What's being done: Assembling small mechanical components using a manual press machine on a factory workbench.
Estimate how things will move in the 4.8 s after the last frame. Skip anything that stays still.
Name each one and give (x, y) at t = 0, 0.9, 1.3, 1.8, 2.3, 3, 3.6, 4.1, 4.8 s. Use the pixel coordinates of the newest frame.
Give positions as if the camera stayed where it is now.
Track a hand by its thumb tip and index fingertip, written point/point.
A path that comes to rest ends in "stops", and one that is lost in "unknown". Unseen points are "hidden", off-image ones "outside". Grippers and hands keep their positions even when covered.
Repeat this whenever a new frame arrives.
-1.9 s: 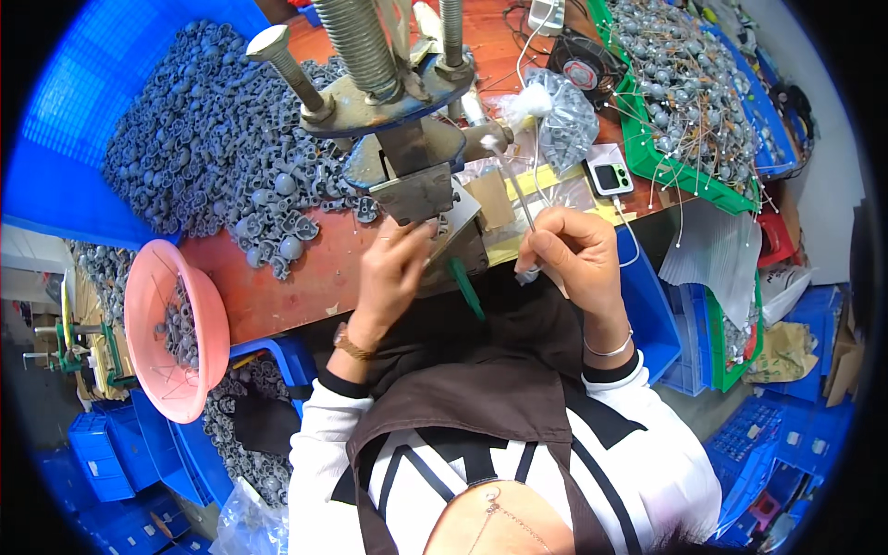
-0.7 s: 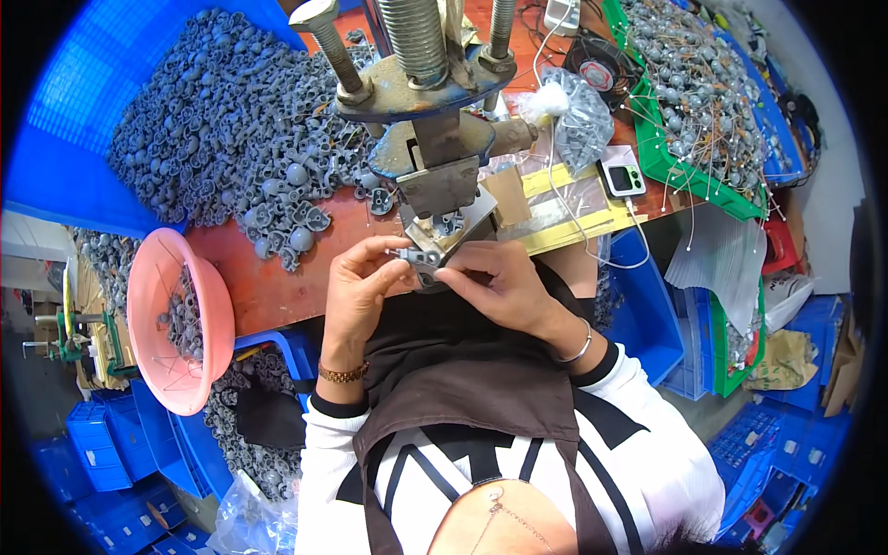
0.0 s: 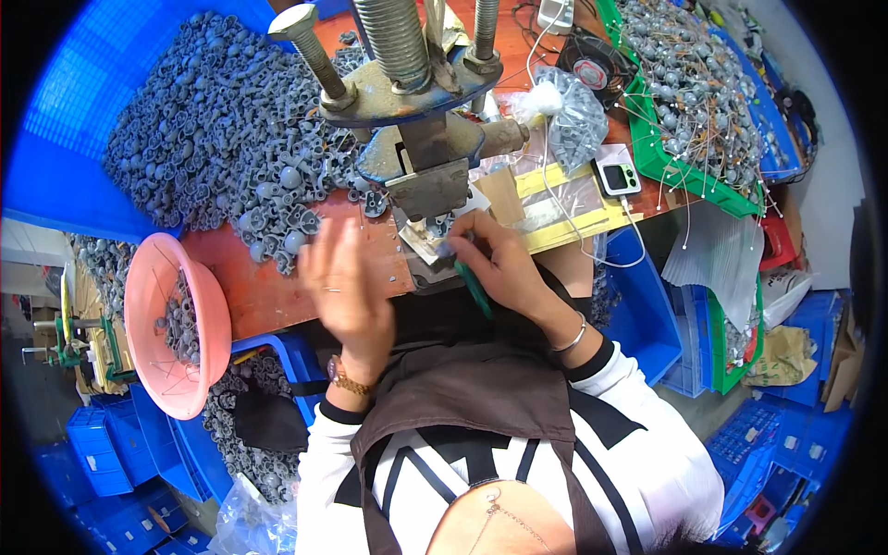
press lever with red knob: (446, 27) (446, 27) (477, 23) (454, 31) stops
wired gray ball with white connector: (452, 253) (436, 253) (438, 241) (471, 277) hidden hidden hidden hidden hidden
wired gray ball with white connector: hidden hidden hidden hidden (546, 130) (587, 225) (583, 243) (583, 246) (566, 242)
gray plastic socket shell: (443, 250) (426, 243) (422, 224) (453, 270) hidden hidden hidden hidden hidden
gray plastic half shell: (438, 228) (438, 228) (438, 228) (461, 267) hidden hidden hidden hidden hidden
left hand: (376, 262)/(367, 228) (427, 243)/(424, 226) (427, 242)/(429, 225) (424, 285)/(437, 294) (208, 290)/(208, 263) (416, 234)/(407, 223) (449, 250)/(432, 233) (449, 250)/(431, 234) (435, 255)/(425, 229)
right hand: (455, 243)/(457, 237) (461, 244)/(473, 241) (486, 48)/(473, 17) (519, 115)/(519, 111) (528, 88)/(533, 109) (619, 177)/(607, 203) (606, 189)/(596, 217) (606, 193)/(596, 220) (591, 204)/(586, 231)

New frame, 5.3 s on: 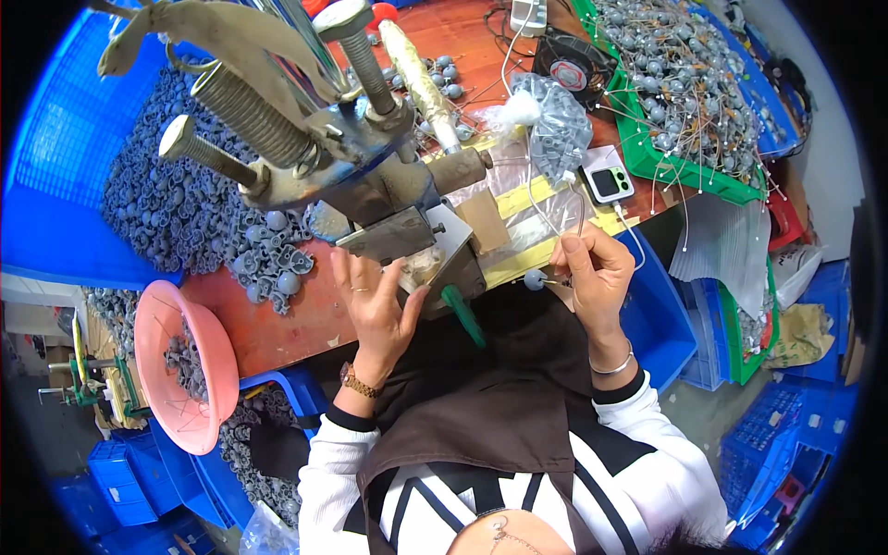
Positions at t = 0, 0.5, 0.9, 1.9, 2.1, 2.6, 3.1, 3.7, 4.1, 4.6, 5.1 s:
press lever with red knob: (413, 72) (413, 72) (413, 72) (413, 72) (413, 72) (413, 72) (413, 72) (413, 72) (413, 72) (413, 72) (544, 341)
wired gray ball with white connector: (551, 280) (524, 286) (500, 305) (470, 308) (460, 312) (440, 312) (430, 310) (455, 303) (437, 295) (426, 274) (429, 272)
gray plastic half shell: hidden (356, 247) (328, 261) (421, 259) stops
gray plastic socket shell: hidden hidden hidden hidden (324, 220) (327, 278) (397, 280) (456, 295) (429, 299) (406, 272) (405, 263)
left hand: (427, 283)/(409, 260) (363, 256)/(353, 243) (337, 268)/(321, 246) (338, 240)/(325, 233) (339, 227)/(329, 223) (334, 286)/(326, 274) (398, 299)/(385, 287) (445, 329)/(452, 310) (424, 306)/(400, 281) (413, 275)/(404, 258) (411, 274)/(407, 260)
right hand: (567, 237)/(566, 260) (545, 261)/(534, 275) (510, 308)/(502, 310) (480, 311)/(482, 310) (474, 315)/(478, 312) (449, 308)/(451, 312) (433, 314)/(438, 346) (462, 306)/(443, 297) (446, 282)/(445, 278) (452, 248)/(450, 217) (463, 297)/(491, 268)

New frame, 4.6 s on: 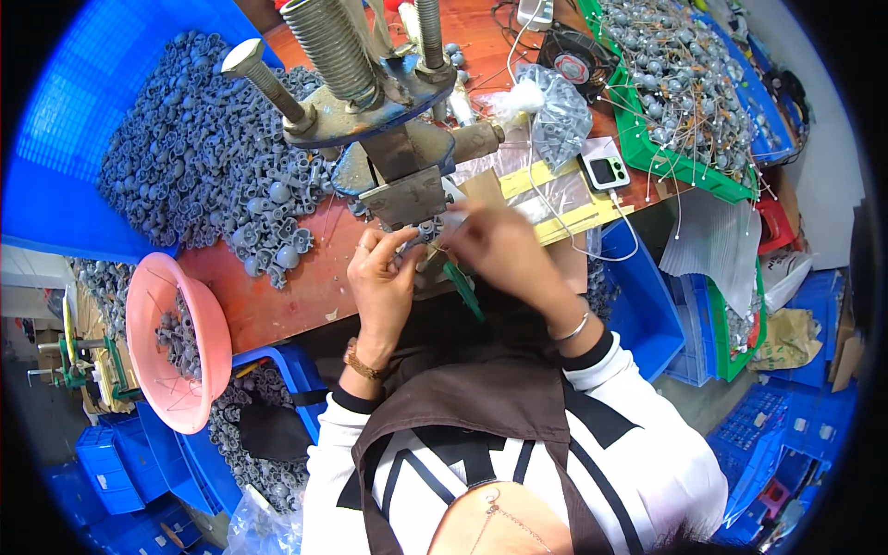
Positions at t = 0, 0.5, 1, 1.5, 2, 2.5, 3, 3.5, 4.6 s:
press lever with red knob: (420, 36) (556, 302) (425, 32) stops
wired gray ball with white connector: (431, 247) (434, 246) (439, 287) (492, 315) hidden hidden hidden hidden hidden
wired gray ball with white connector: hidden hidden hidden hidden (506, 139) (521, 156) (519, 159) (539, 283) (442, 278)
gray plastic half shell: (429, 228) (429, 228) (421, 301) (487, 340) hidden hidden hidden hidden hidden
gray plastic socket shell: (412, 244) (411, 235) (402, 287) (464, 326) hidden hidden hidden hidden hidden
gray plastic socket shell: hidden hidden hidden hidden hidden hidden hidden (280, 188) (391, 240)
left hand: (418, 248)/(411, 231) (417, 246)/(414, 232) (339, 297)/(366, 300) (367, 365)/(391, 374) (192, 286)/(177, 274) (316, 242)/(311, 226) (437, 237)/(440, 218) (297, 210)/(289, 192) (395, 263)/(378, 253)
right hand: (459, 223)/(458, 193) (481, 253)/(509, 226) (453, 93)/(467, 83) (453, 131)/(457, 125) (499, 67)/(501, 73) (499, 60)/(485, 69) (600, 114)/(552, 92) (535, 244)/(511, 240) (446, 283)/(450, 292)

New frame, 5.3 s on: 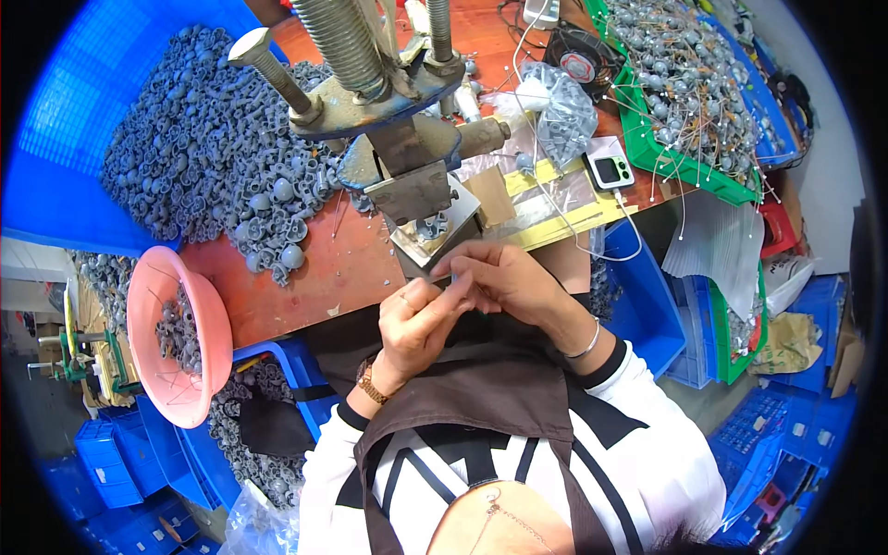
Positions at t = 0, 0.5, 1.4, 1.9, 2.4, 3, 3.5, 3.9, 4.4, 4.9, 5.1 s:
press lever with red knob: (426, 28) (426, 28) (577, 309) (429, 29) stops
wired gray ball with white connector: (458, 282) (440, 254) (442, 252) (448, 267) hidden hidden hidden hidden hidden hidden hidden
wired gray ball with white connector: (524, 162) (524, 162) (523, 159) (522, 157) (569, 169) (542, 215) (516, 244) (513, 271) (479, 252) (430, 267) (447, 271)
gray plastic half shell: (431, 226) (431, 226) (431, 226) (380, 283) hidden hidden hidden hidden hidden hidden hidden
gray plastic socket shell: (452, 279) (426, 258) (413, 231) (358, 286) hidden hidden hidden hidden hidden hidden hidden
gray plastic socket shell: hidden hidden hidden hidden hidden hidden hidden hidden (313, 194) (397, 243) (416, 266)
left hand: (458, 299)/(459, 278) (433, 266)/(425, 253) (423, 244)/(420, 232) (307, 307)/(329, 305) (275, 249)/(259, 239) (305, 234)/(302, 228) (429, 239)/(413, 233) (392, 226)/(375, 207) (326, 194)/(317, 183) (390, 261)/(393, 242) (407, 278)/(408, 256)
right hand: (460, 262)/(452, 273) (443, 252)/(441, 244) (493, 231)/(505, 196) (528, 125)/(533, 121) (638, 101)/(612, 91) (590, 181)/(567, 178) (555, 200)/(539, 202) (556, 212)/(538, 225) (484, 256)/(477, 254) (442, 275)/(450, 280) (450, 277)/(458, 285)

